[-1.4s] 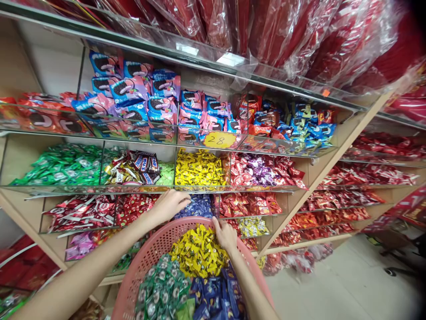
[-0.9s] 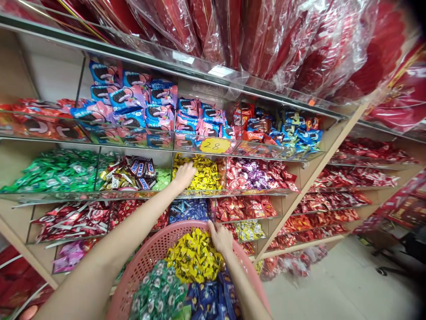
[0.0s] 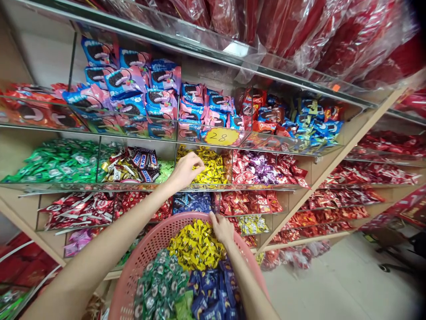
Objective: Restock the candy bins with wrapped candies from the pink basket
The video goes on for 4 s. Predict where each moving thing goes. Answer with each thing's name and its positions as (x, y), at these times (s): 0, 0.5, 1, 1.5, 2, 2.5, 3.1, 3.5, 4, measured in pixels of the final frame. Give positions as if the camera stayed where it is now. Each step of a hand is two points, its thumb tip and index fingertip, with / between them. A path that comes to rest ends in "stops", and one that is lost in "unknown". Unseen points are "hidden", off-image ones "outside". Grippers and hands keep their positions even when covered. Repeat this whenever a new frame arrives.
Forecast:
handful of yellow wrapped candies: hidden hidden hidden hidden (204, 246) (201, 236) (197, 167) (192, 157) hidden
left hand: (204, 167)/(203, 170) (185, 224)/(183, 228) (197, 245)/(198, 251) (201, 242)/(201, 244) (200, 264)/(205, 252) (202, 249)/(203, 244) (201, 174)/(199, 174) (190, 159)/(189, 161) (204, 178)/(203, 181)

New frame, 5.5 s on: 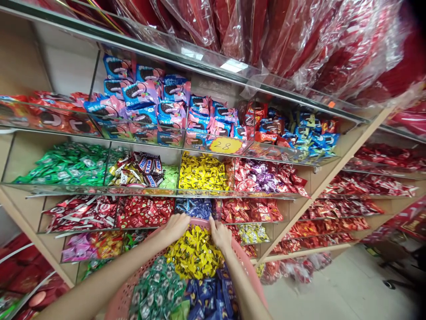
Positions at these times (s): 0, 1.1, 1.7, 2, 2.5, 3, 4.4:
pink plastic basket of candies: (186, 275) (191, 259) (192, 266) (191, 272) (191, 277) (191, 280) (190, 273)
left hand: (188, 223)/(187, 225) (192, 176)/(196, 175) (194, 177)/(196, 175) (196, 173)/(197, 173) (207, 175)/(206, 177) (183, 224)/(181, 230) (195, 215)/(190, 217)

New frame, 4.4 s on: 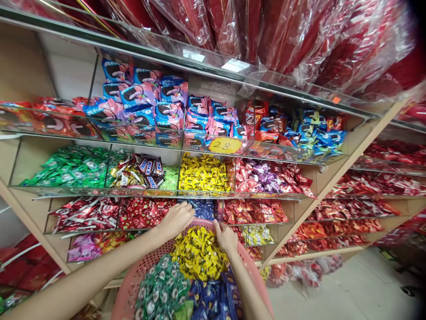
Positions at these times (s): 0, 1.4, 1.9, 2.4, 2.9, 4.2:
yellow wrapped candy: hidden (202, 184) (204, 221) hidden hidden hidden
left hand: (195, 216)/(191, 218) (204, 183)/(201, 186) (203, 217)/(202, 221) (205, 222)/(204, 227) (211, 226)/(209, 228) (204, 177)/(205, 175)

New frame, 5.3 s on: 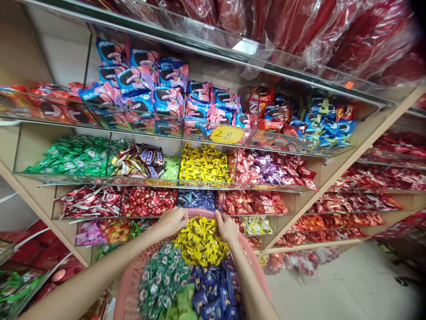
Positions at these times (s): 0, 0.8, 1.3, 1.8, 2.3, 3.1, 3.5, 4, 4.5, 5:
pink plastic basket of candies: (193, 268) (194, 271) (193, 273) (195, 271) (194, 265) (196, 256) (197, 254) (195, 256) (194, 265) (192, 268)
yellow wrapped candy: hidden hidden hidden hidden hidden hidden hidden (211, 153) (209, 163) (189, 215)
left hand: (187, 218)/(185, 223) (194, 220)/(196, 220) (196, 225)/(201, 216) (197, 222)/(196, 224) (203, 193)/(200, 196) (215, 158)/(218, 157) (214, 157)/(217, 156) (214, 153)/(214, 155) (212, 164)/(214, 168) (188, 210)/(184, 216)

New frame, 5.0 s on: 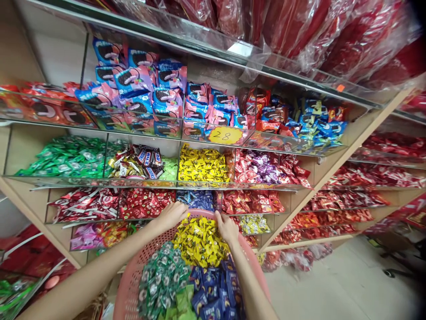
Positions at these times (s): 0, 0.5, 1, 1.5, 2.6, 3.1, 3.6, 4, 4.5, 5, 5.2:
left hand: (187, 211)/(183, 217) (188, 216)/(186, 217) (188, 218)/(188, 219) (185, 220)/(189, 219) (196, 207)/(194, 208) (174, 227)/(177, 229) (175, 225)/(178, 227) (181, 222)/(182, 226) (182, 223)/(182, 226) (200, 196)/(199, 196) (198, 164)/(199, 165)

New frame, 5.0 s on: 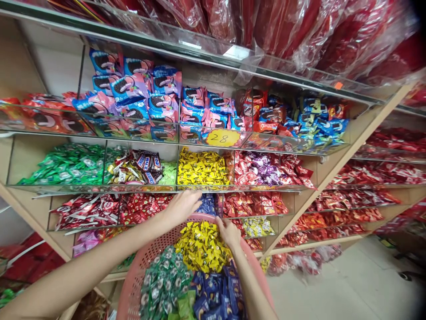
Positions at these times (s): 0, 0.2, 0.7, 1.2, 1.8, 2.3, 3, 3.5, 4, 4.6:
pink plastic basket of candies: (194, 272) (194, 270) (196, 275) (197, 276) (197, 280) (196, 280) (195, 278) (196, 277) stops
left hand: (200, 200)/(199, 199) (197, 168)/(198, 168) (192, 163)/(192, 164) (202, 169)/(202, 171) (185, 220)/(185, 222) (189, 224)/(189, 228) (194, 222)/(193, 227) (194, 225)/(196, 223) (190, 223)/(193, 222) (198, 217)/(196, 216)

